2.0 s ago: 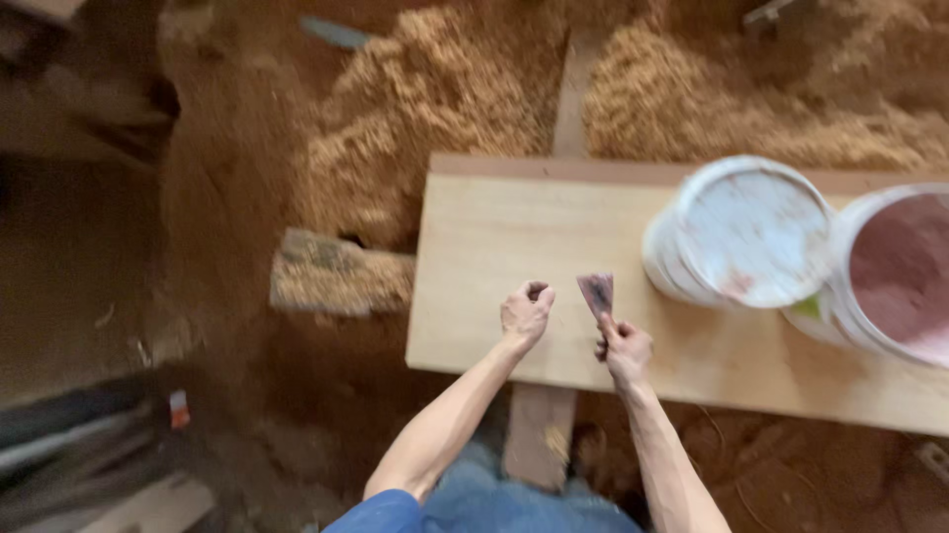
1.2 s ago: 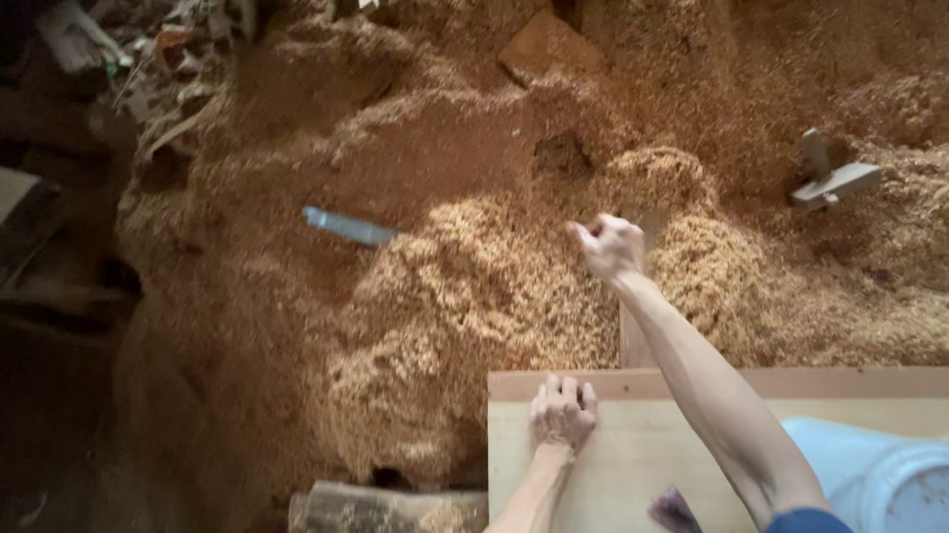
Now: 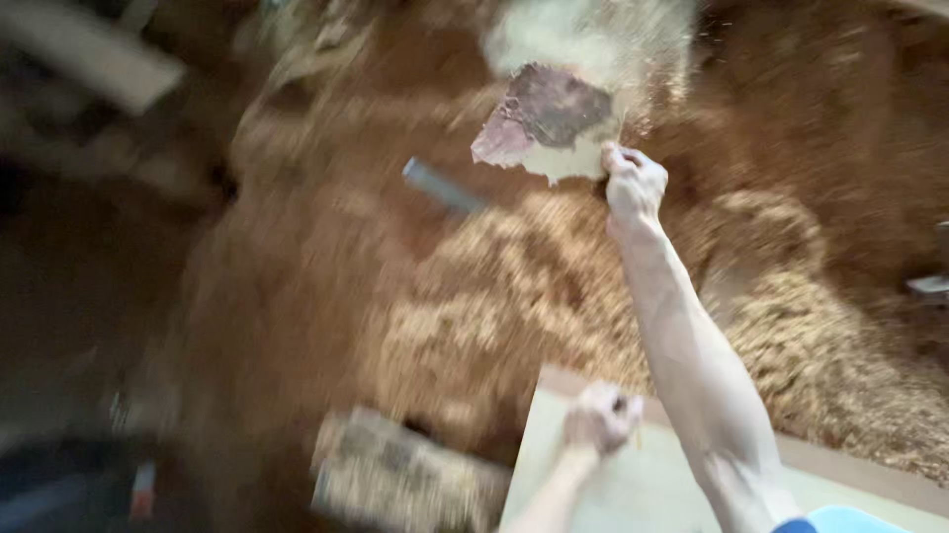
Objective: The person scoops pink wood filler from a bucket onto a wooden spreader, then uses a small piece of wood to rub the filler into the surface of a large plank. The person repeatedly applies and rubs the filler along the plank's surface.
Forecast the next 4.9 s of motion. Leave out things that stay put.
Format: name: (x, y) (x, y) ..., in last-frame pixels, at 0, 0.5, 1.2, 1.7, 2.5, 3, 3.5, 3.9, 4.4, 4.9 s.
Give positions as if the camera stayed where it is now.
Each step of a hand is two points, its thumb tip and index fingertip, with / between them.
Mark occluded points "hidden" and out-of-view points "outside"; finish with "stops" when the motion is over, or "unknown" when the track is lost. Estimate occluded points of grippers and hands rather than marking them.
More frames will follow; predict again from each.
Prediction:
broken plywood mixing board: (546, 124) outside outside outside outside outside outside outside outside outside
left hand: (635, 403)/(619, 405) outside outside outside outside outside outside outside outside outside
right hand: (609, 147)/(605, 149) (507, 470)/(498, 479) outside outside outside outside outside outside outside outside

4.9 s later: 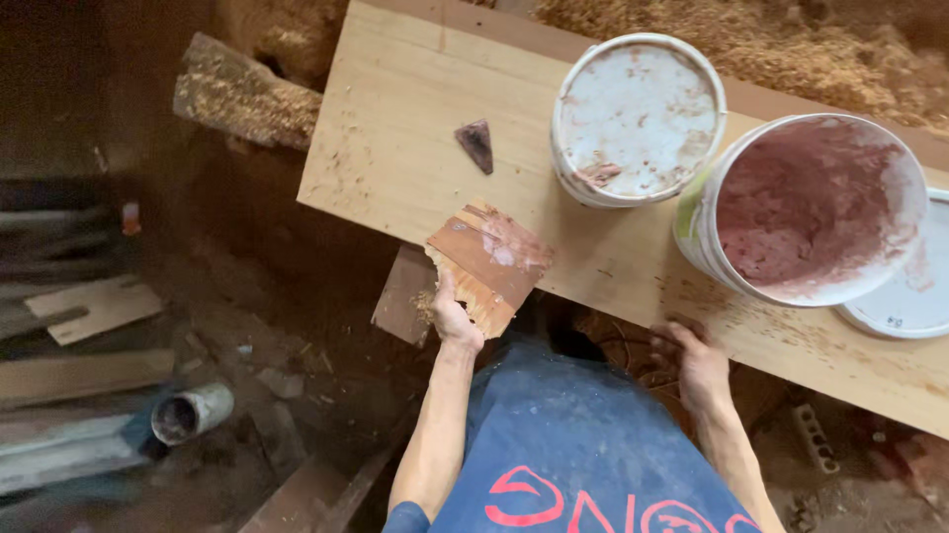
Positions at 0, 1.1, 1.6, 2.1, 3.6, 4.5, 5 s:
small putty scraper: (476, 145) (456, 117) (471, 128) (844, 113) hidden hidden hidden
broken plywood mixing board: (488, 266) (368, 213) (355, 200) (609, 130) (712, 50) (756, 49) (758, 54)
left hand: (444, 271)/(459, 255) (361, 230)/(363, 219) (336, 230)/(355, 213) (606, 185)/(612, 179) (713, 93)/(713, 83) (744, 103)/(744, 89) (748, 104)/(748, 90)
right hand: (677, 328)/(669, 317) (486, 162)/(502, 154) (474, 179)/(478, 170) (796, 175)/(796, 170) (716, 173)/(717, 175) (708, 183)/(707, 181) (710, 202)/(711, 197)

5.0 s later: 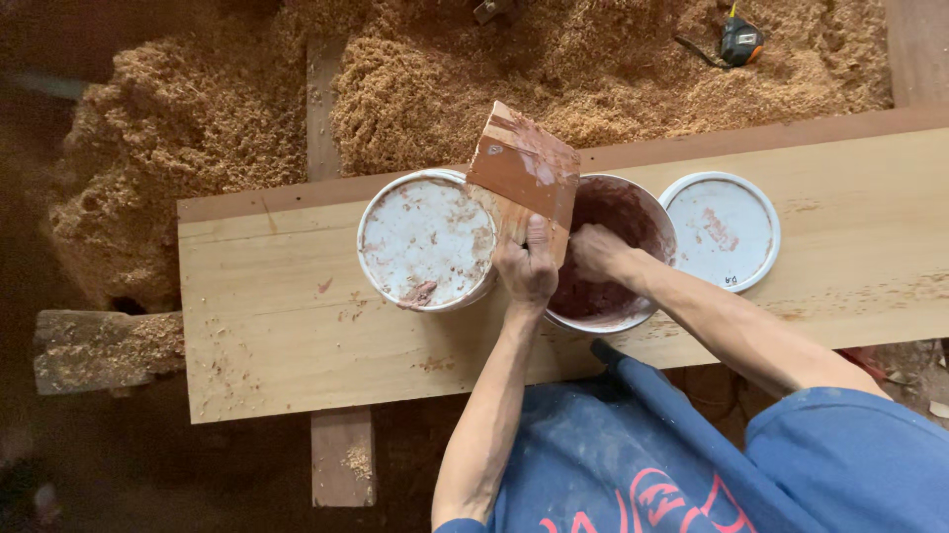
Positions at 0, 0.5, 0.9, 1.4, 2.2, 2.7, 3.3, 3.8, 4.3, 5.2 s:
small putty scraper: hidden (660, 232) (609, 240) (601, 256) (599, 233) (624, 213) (660, 184) (618, 215) (612, 219) (524, 222)
broken plywood mixing board: (523, 178) (537, 187) (552, 214) (542, 215) (489, 187) (502, 204) (521, 197) (545, 178) (523, 173) (346, 238)
left hand: (535, 218)/(533, 202) (533, 218)/(533, 198) (555, 238)/(562, 231) (553, 237)/(555, 250) (514, 224)/(528, 244) (520, 244)/(515, 225) (529, 220)/(554, 229) (555, 204)/(564, 208) (541, 196)/(558, 216) (334, 274)/(347, 251)
right hand: (583, 265)/(582, 258) (677, 235)/(664, 227) (621, 274)/(617, 245) (617, 303)/(612, 262) (622, 243)/(620, 239) (582, 237)/(581, 236) (672, 207)/(668, 194) (635, 242)/(632, 218) (626, 256)/(624, 224) (547, 224)/(537, 224)

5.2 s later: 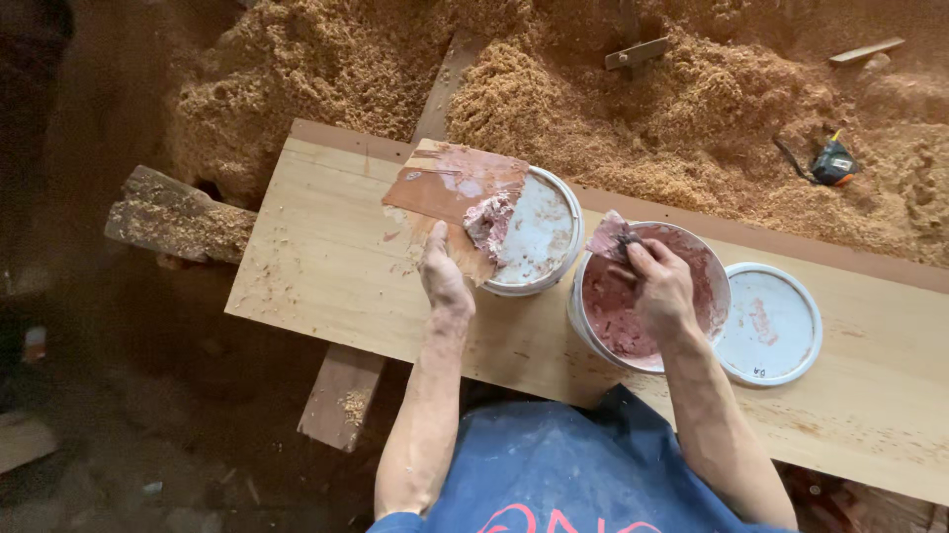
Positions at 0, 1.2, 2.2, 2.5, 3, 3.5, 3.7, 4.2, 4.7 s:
small putty scraper: (614, 238) hidden (559, 191) (533, 234) (545, 256) (614, 235) (616, 214) (595, 205) (576, 196)
broken plywood mixing board: (452, 204) (311, 244) (412, 225) (474, 218) (479, 209) (475, 214) (432, 213) (377, 217) (420, 216)
white lid with brown stains: (526, 227) (363, 229) (460, 217) (523, 203) (536, 199) (540, 211) (508, 217) (445, 214) (485, 217)
left hand: (434, 228)/(445, 216) (295, 277)/(327, 252) (393, 252)/(410, 241) (459, 238)/(477, 239) (469, 233)/(484, 230) (457, 229)/(472, 230) (416, 227)/(433, 232) (358, 240)/(380, 234) (402, 238)/(424, 242)
right hand: (635, 246)/(625, 244) (521, 226)/(522, 220) (582, 200)/(579, 191) (548, 256)/(546, 247) (553, 290)/(553, 273) (629, 251)/(633, 239) (633, 228)/(638, 218) (511, 213)/(520, 214) (591, 206)/(591, 205)

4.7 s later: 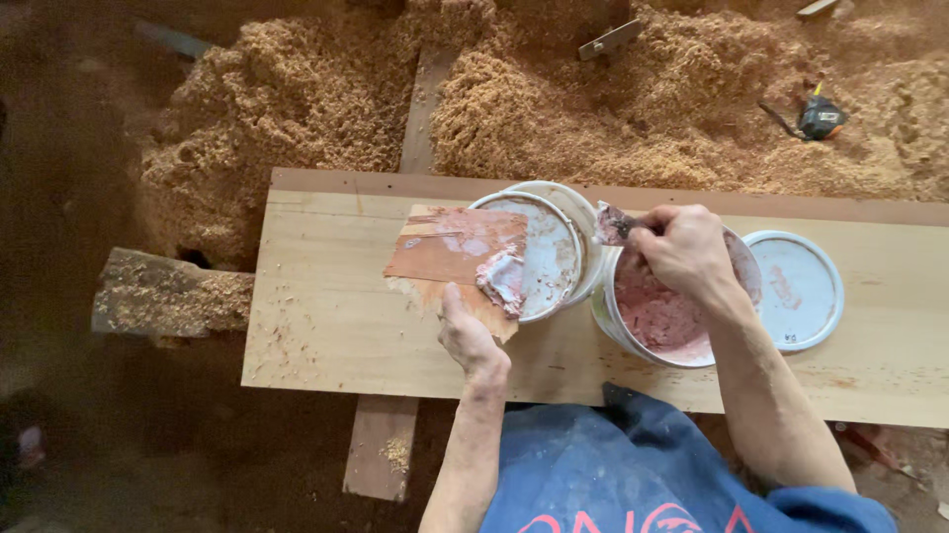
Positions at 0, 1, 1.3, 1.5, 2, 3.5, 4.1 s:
small putty scraper: (617, 225) (617, 279) (654, 298) (743, 278) (831, 286) (723, 261) hidden
broken plywood mixing board: (458, 262) (536, 239) (550, 197) (584, 202) (670, 251) (589, 267) (348, 479)
bucket of pink filler: (675, 296) (675, 296) (675, 296) (675, 296) (675, 296) (675, 296) (607, 445)
white lid with pink smear: (789, 290) (789, 290) (789, 290) (789, 290) (743, 274) (668, 272) (599, 447)
white lid with brown stains: (526, 255) (554, 207) (508, 254) stops
left hand: (448, 288)/(463, 285) (530, 265)/(544, 259) (534, 247)/(543, 252) (577, 242)/(579, 238) (665, 278)/(659, 264) (576, 299)/(580, 280) (351, 529)/(360, 493)
right hand: (636, 234)/(633, 230) (625, 315)/(632, 309) (668, 323)/(675, 310) (760, 306)/(761, 301) (799, 291)/(800, 290) (699, 282)/(705, 258) (620, 376)/(635, 348)

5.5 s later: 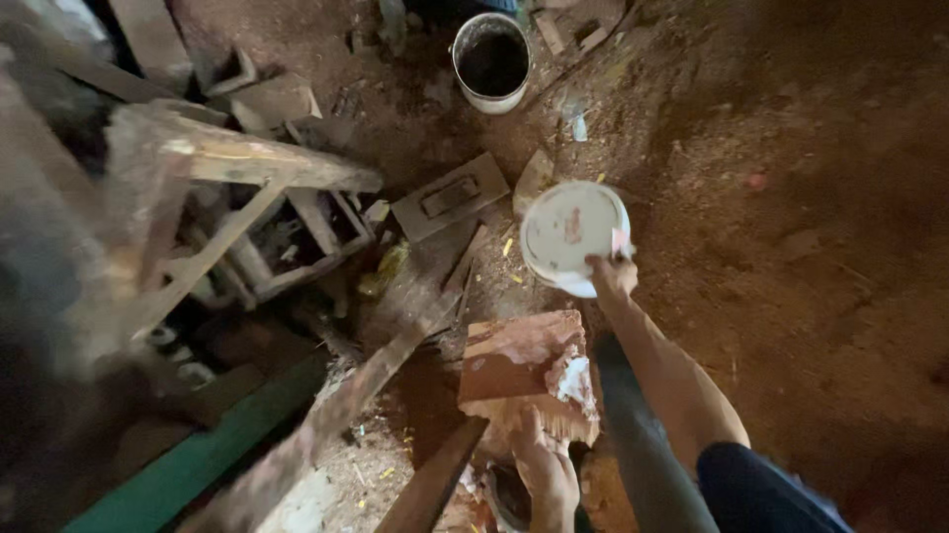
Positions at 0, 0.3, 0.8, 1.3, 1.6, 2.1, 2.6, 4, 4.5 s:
small putty scraper: (620, 243) (634, 304) (667, 441) outside outside outside outside hidden outside
broken plywood mixing board: (528, 375) (522, 403) (538, 397) (670, 513) outside outside outside outside outside
bucket of pink filler: (571, 252) (573, 205) (566, 258) stops
white lid with pink smear: (575, 231) (581, 195) (570, 254) stops
bucket of white paste: outside outside outside outside outside outside outside (488, 503) (498, 465)
white lid with brown stains: outside outside outside outside outside outside outside (488, 483) (502, 460)
left hand: (526, 414)/(531, 412) (521, 437)/(529, 435) (520, 436)/(520, 464) outside/(640, 504) outside outside outside outside outside
right hand: (590, 256)/(601, 256) (587, 239)/(592, 244) (641, 443)/(637, 447) outside outside outside outside (508, 461)/(531, 446) outside

